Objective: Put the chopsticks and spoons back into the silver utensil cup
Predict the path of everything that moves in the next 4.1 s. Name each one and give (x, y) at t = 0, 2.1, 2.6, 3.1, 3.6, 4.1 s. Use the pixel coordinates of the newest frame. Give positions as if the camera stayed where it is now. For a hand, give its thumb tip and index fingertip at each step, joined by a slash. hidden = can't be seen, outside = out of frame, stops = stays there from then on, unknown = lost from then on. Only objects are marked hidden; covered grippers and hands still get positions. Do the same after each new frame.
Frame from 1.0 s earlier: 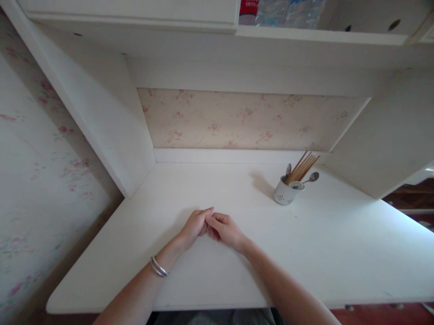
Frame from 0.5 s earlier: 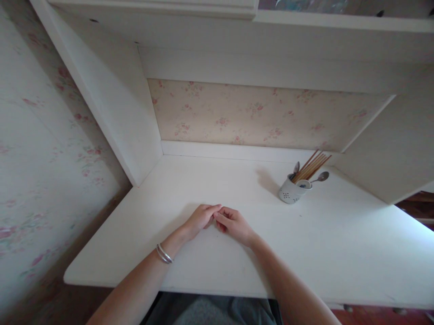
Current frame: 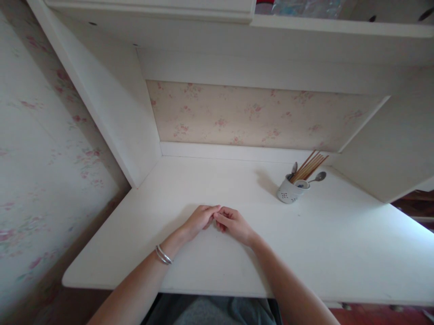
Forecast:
silver perforated utensil cup: (291, 190) (291, 190) (273, 201) (251, 216) (254, 225) (260, 238)
white ceramic spoon: (302, 184) (302, 184) (279, 189) (254, 195) (237, 195) (221, 203)
round metal spoon: (319, 177) (319, 177) (285, 177) (251, 178) (231, 187) (214, 184)
left hand: (221, 205)/(214, 219) (218, 199)/(211, 212) (216, 199)/(211, 208) (226, 184)/(230, 181) (227, 187)/(232, 185) (218, 186)/(214, 184)
right hand: (215, 213)/(215, 220) (287, 192)/(307, 195) unknown

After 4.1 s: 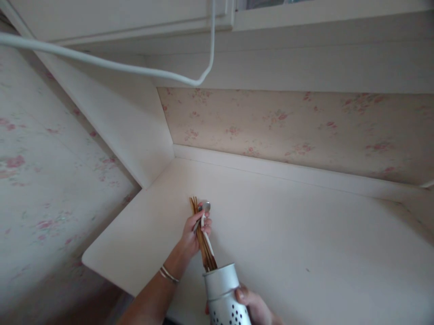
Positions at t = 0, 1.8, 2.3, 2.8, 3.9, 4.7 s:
silver perforated utensil cup: (227, 298) (226, 252) (218, 175) (215, 167) stops
white ceramic spoon: (205, 233) (176, 176) stops
round metal spoon: (205, 208) (183, 169) stops
left hand: (206, 213)/(205, 208) (175, 178)/(176, 176) (178, 213)/(179, 207) (175, 211)/(180, 210) (211, 247)/(214, 245) (216, 230)/(210, 231)
right hand: (238, 296)/(212, 303) (232, 250)/(225, 242) (211, 178)/(223, 170) (208, 173)/(225, 164) (218, 231)/(216, 232) (220, 227)/(215, 230)

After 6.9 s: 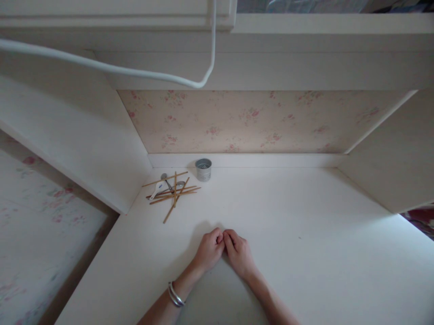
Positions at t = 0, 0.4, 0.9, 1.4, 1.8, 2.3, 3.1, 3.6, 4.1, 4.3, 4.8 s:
silver perforated utensil cup: (203, 170) (203, 170) (203, 170) (203, 170) (203, 170) (203, 170) (203, 170) (206, 176) (229, 204) (234, 214) (234, 217)
white ceramic spoon: (158, 189) (158, 189) (158, 189) (155, 199) (152, 207) (148, 220) stops
round metal spoon: (166, 180) (166, 180) (166, 180) (165, 181) (164, 181) (166, 205) (163, 213) stops
small metal spoon: (180, 184) (180, 184) (180, 184) (181, 185) (182, 186) (187, 214) (184, 219) stops
wooden chopstick: (165, 179) (165, 179) (165, 179) (166, 179) (166, 183) (167, 209) (163, 215) stops
wooden chopstick: (175, 189) (175, 189) (175, 189) (175, 202) (175, 213) (175, 230) (169, 237) stops
wooden chopstick: (176, 200) (176, 200) (176, 200) (176, 200) (175, 201) (180, 231) (172, 245) stops
wooden chopstick: (175, 196) (175, 196) (175, 196) (176, 208) (177, 219) (178, 234) (173, 242) stops
left hand: (222, 240)/(219, 244) (222, 239)/(219, 244) (216, 227)/(212, 232) (188, 178)/(181, 172) (188, 189)/(185, 179) (189, 219)/(189, 205) (188, 251)/(191, 243) (204, 282)/(208, 284) (209, 278)/(214, 281) stops
right hand: (225, 235)/(221, 240) (225, 234)/(221, 239) (224, 234)/(220, 239) (223, 232)/(219, 235) (223, 231)/(219, 236) (222, 234)/(218, 237) (205, 187)/(209, 174) (211, 177)/(210, 176) (237, 211)/(235, 208) (243, 223)/(240, 219) (247, 231)/(243, 221)

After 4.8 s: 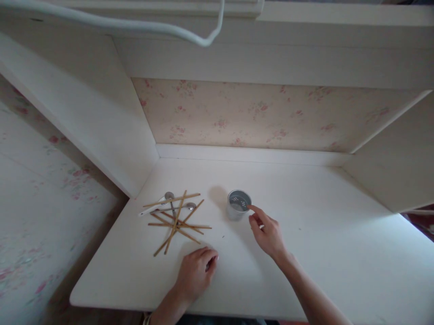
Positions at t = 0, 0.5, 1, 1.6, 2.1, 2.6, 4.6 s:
wooden chopstick: (172, 200) (172, 200) (173, 197) (220, 166) (236, 178) (240, 186) (239, 185)
wooden chopstick: (176, 221) (176, 221) (176, 221) (176, 221) (176, 221) (176, 221) (184, 213)
left hand: (215, 258)/(220, 261) (172, 204)/(172, 200) (174, 199)/(173, 197) (226, 170)/(215, 166) (239, 177)/(239, 180) (242, 181)/(242, 184) (236, 247)/(237, 243)
right hand: (251, 217)/(248, 209) (257, 233)/(256, 231) (256, 232)/(252, 231) (257, 231)/(253, 231) (257, 229)/(253, 228) (257, 230)/(253, 229) (181, 213)/(177, 212)

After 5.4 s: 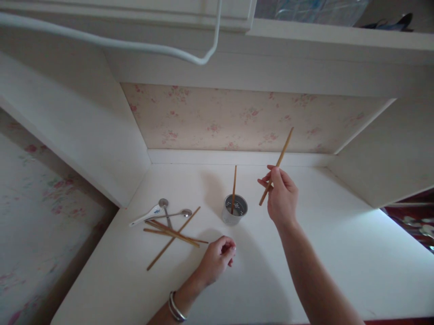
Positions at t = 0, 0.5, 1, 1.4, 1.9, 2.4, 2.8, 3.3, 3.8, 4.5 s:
wooden chopstick: (276, 167) (250, 181) (244, 184) (238, 189) stops
wooden chopstick: (172, 234) (172, 234) (172, 234) (172, 234) (172, 234) (172, 234) (172, 234) (190, 215) (222, 168) (233, 189)
left hand: (236, 248)/(236, 250) (236, 250)/(237, 252) (236, 251)/(238, 253) (237, 254)/(240, 256) (236, 255)/(240, 256) (201, 240)/(204, 239) (175, 236)/(180, 233) (195, 216)/(197, 215) (226, 168)/(222, 161) (235, 189)/(234, 188)
right hand: (275, 170)/(265, 169) (252, 179)/(249, 178) (245, 185)/(241, 188) (239, 191)/(235, 194) (238, 193)/(235, 193) (256, 214)/(254, 211) (256, 220)/(253, 217) stops

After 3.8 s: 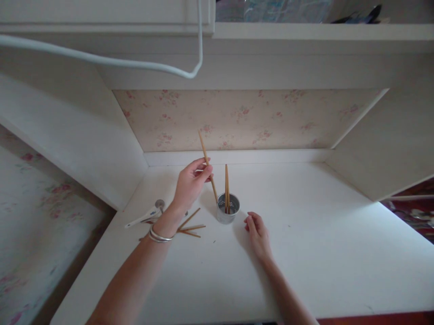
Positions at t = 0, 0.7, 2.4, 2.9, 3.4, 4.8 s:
silver perforated utensil cup: (228, 209) (228, 209) hidden hidden (231, 217) (235, 219)
wooden chopstick: (227, 188) (227, 188) hidden hidden (235, 196) (236, 197)
wooden chopstick: (228, 188) (228, 188) hidden hidden (237, 196) (239, 197)
wooden chopstick: (208, 167) (224, 188) hidden hidden (232, 196) (234, 197)
dark wooden chopstick: hidden (173, 229) (162, 226) (151, 229) (254, 179) (240, 196)
left hand: (211, 167)/(210, 160) (226, 188)/(226, 187) unknown
right hand: (249, 218)/(247, 214) (249, 218)/(246, 216) (184, 231)/(186, 227) (183, 226)/(183, 232) (264, 168)/(292, 149) (226, 229)/(241, 204)

